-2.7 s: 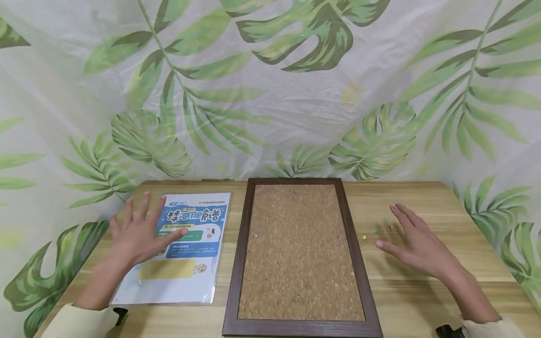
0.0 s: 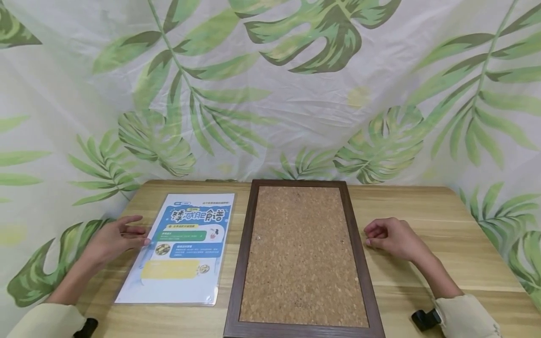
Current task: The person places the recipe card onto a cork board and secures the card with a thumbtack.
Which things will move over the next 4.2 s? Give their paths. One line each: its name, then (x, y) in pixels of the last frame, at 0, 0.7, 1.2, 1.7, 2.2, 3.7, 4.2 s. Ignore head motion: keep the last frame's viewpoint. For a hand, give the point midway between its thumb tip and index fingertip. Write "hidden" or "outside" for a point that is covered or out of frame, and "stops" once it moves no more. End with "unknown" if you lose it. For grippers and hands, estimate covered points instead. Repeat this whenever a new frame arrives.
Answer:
laminated recipe card: (183, 247) (187, 248) (187, 245) (183, 240) (175, 234) (254, 234) (277, 236)
left hand: (139, 227) (142, 233) (143, 231) (138, 223) (130, 216) (206, 212) (229, 215)
right hand: (354, 237) (355, 240) (358, 240) (362, 236) (363, 235) (343, 226) (335, 224)

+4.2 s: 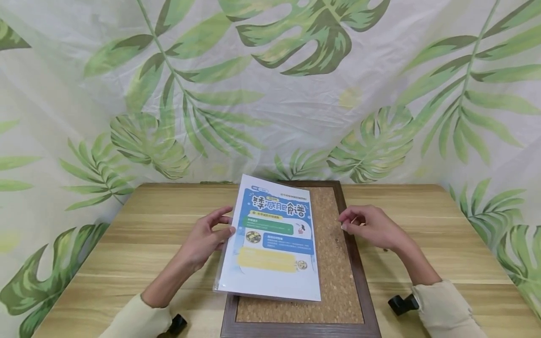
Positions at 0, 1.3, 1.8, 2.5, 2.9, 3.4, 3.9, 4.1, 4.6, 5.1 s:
laminated recipe card: (272, 237) (298, 247) stops
left hand: (225, 217) (249, 231) (249, 241) (249, 244) (248, 244) (251, 235) stops
right hand: (330, 223) (300, 212) (286, 208) (270, 201) (264, 199) (258, 195) (255, 193) stops

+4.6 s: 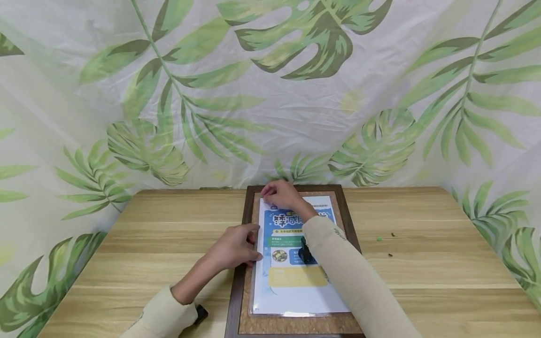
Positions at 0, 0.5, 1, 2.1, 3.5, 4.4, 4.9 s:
right hand: (254, 196) (253, 196) (255, 195) (255, 194) (260, 197) (296, 210) (312, 220)

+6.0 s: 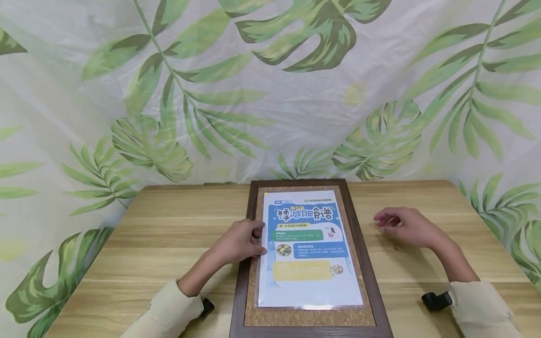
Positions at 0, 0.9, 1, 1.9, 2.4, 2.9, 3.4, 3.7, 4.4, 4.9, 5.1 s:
right hand: (365, 225) (380, 246) (379, 247) (375, 249) (362, 237) (348, 224) (330, 210) (325, 205) (322, 194) (320, 190) (320, 190)

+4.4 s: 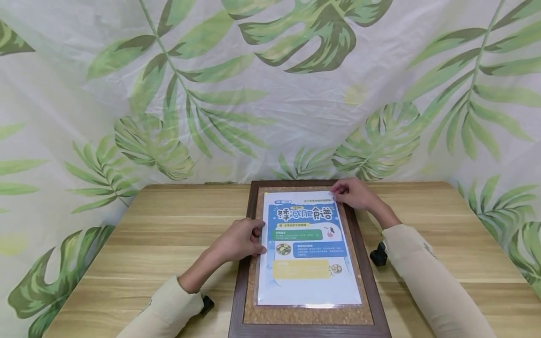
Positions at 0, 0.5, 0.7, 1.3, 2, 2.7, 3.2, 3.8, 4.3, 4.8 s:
right hand: (322, 194) (320, 190) (320, 190) (319, 189) (321, 188) (320, 189) (325, 194) (336, 202) (342, 210) (350, 220)

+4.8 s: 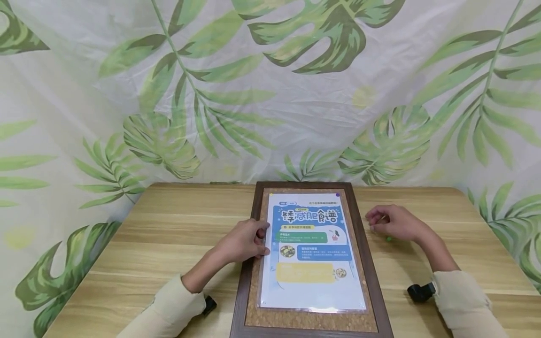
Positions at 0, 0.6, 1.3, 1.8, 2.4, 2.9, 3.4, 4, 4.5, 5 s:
right hand: (356, 224) (365, 231) (378, 241) (377, 242) (375, 239) (366, 237) (353, 231) (338, 231) (324, 230) (308, 232)

